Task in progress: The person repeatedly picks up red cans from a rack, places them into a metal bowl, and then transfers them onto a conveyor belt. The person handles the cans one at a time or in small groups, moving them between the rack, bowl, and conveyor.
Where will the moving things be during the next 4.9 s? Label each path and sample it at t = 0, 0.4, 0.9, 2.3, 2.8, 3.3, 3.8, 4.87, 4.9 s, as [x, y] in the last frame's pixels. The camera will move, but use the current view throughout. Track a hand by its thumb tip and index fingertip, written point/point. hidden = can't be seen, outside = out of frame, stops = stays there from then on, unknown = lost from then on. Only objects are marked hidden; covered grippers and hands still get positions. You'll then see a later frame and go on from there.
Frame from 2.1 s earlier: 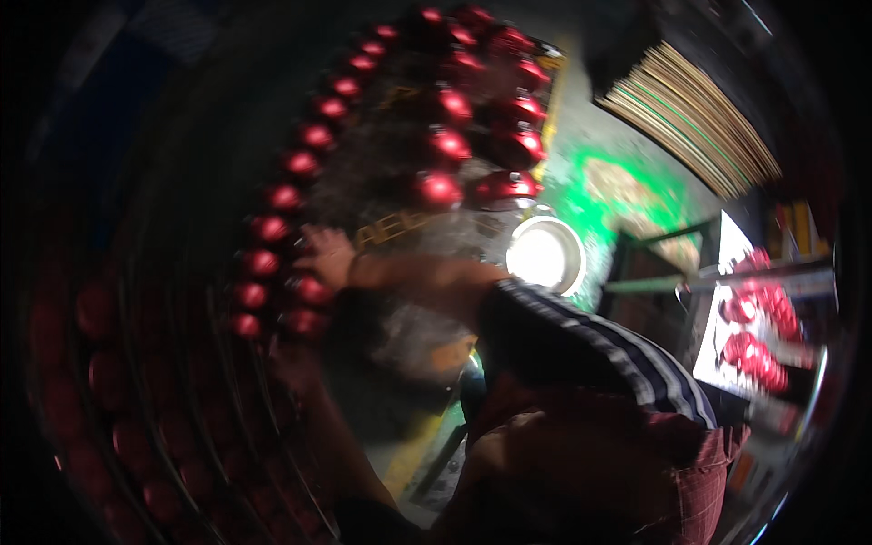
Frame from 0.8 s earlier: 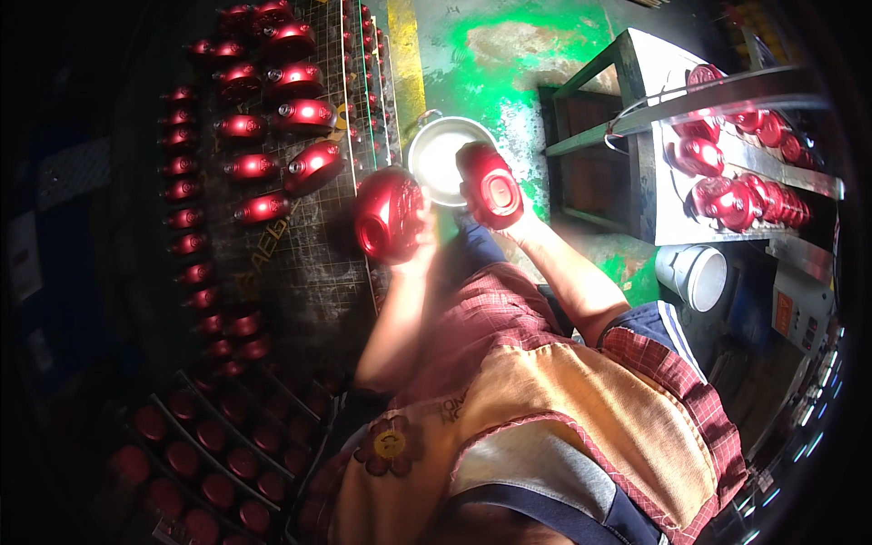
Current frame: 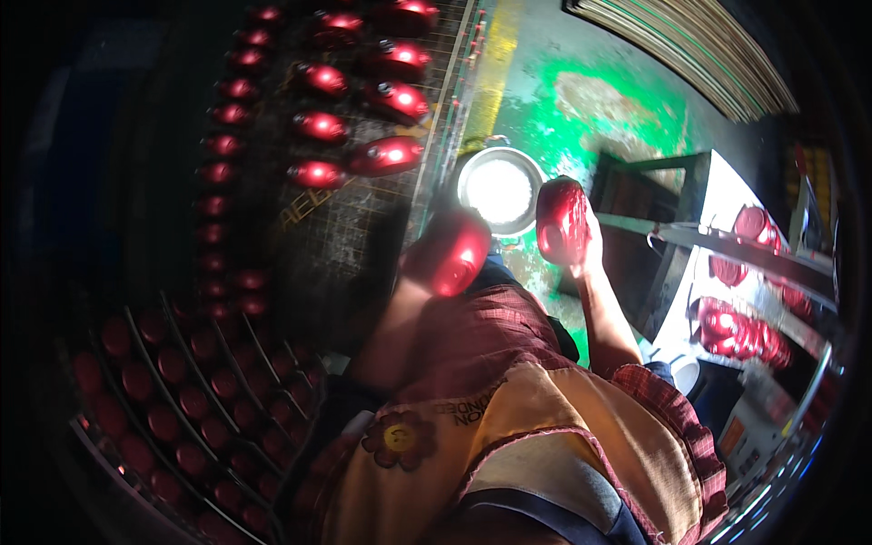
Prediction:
red round can: [563, 221] [391, 214] [362, 226] stops
red round can: [451, 252] [333, 261] [314, 251] [321, 265] stops
red round can: [320, 127] [320, 127] [320, 127] [503, 166] [563, 206] [596, 203] [592, 194] [283, 169] [286, 168]
red round can: [317, 173] [317, 173] [317, 173] [283, 218] [435, 204] [462, 184] [466, 186] [288, 305] [291, 306]
left hand: [425, 234]/[445, 216] [344, 267]/[320, 251] [349, 265]/[331, 253] [250, 228]/[245, 198] [433, 190]/[477, 184] [465, 170]/[513, 174] [455, 168]/[509, 172] [301, 291]/[281, 285] [304, 290]/[284, 284]
right hand: [583, 207]/[568, 194] [404, 236]/[389, 218] [379, 245]/[357, 242] [545, 163]/[543, 131] [579, 212]/[540, 190] [601, 202]/[570, 185] [602, 193]/[580, 176] [295, 175]/[271, 163] [297, 177]/[273, 165]

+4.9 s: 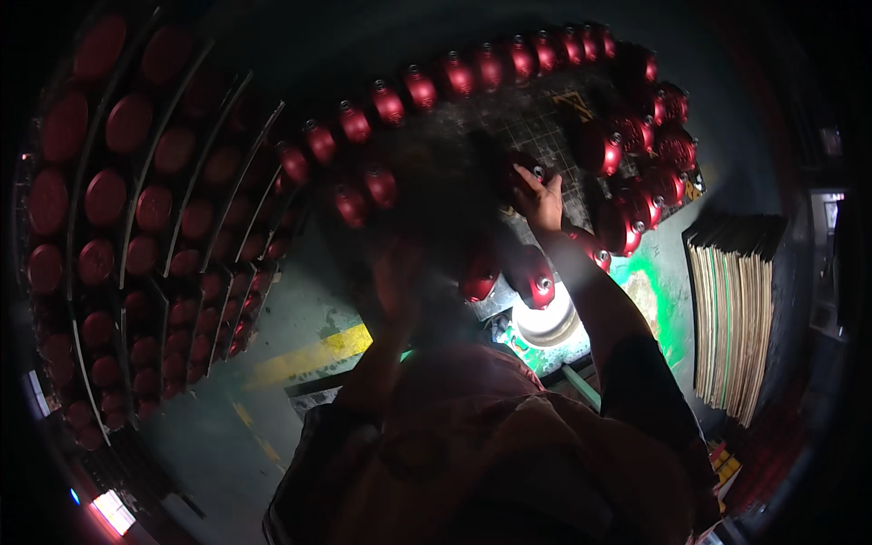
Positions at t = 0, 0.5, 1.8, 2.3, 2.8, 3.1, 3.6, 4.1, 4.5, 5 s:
red round can: [380, 187] [380, 187] [599, 347] [620, 366] [628, 375] [620, 373] [544, 505] outside outside [658, 512]
red round can: [350, 206] [347, 196] [485, 302] [588, 313] [606, 312] [604, 312] [587, 434] [647, 534] [658, 498] [661, 517]
left hand: [422, 266]/[417, 246] [376, 221]/[359, 195] [486, 296]/[522, 277] [580, 299]/[598, 309] [599, 290]/[614, 310] [605, 289]/[609, 310] [602, 410]/[595, 413] [662, 525]/[675, 512] [659, 487]/[672, 487] [655, 503]/[662, 501]
right hand: [518, 193]/[520, 166] [425, 200]/[413, 166] [627, 364]/[631, 338] [634, 377]/[636, 359] [640, 385]/[646, 362] [637, 391]/[642, 375] [555, 518]/[567, 505] outside outside [655, 511]/[662, 512]

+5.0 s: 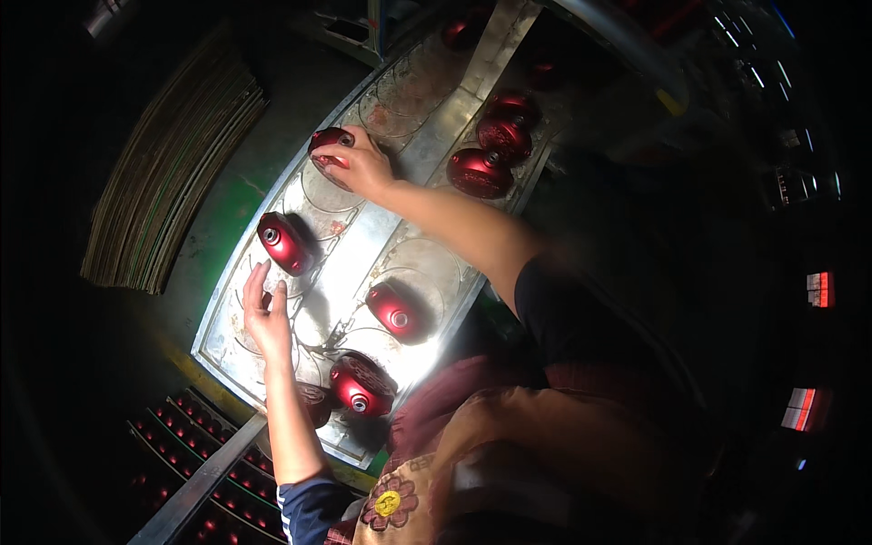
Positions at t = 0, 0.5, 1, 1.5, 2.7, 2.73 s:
red round can: [335, 151] [316, 183] stops
red round can: [398, 311] [398, 311] [466, 195] [509, 119] hidden hidden
red round can: [361, 386] [393, 318] [432, 253] [495, 156] hidden hidden
left hand: [283, 285]/[268, 264] [392, 352]/[379, 322] [428, 269]/[430, 253] [501, 171]/[499, 149] outside outside
right hand: [332, 171]/[321, 153] [406, 193]/[385, 169] [455, 200]/[450, 181] [522, 146]/[525, 129] [392, 517]/[383, 514] [378, 524]/[368, 520]

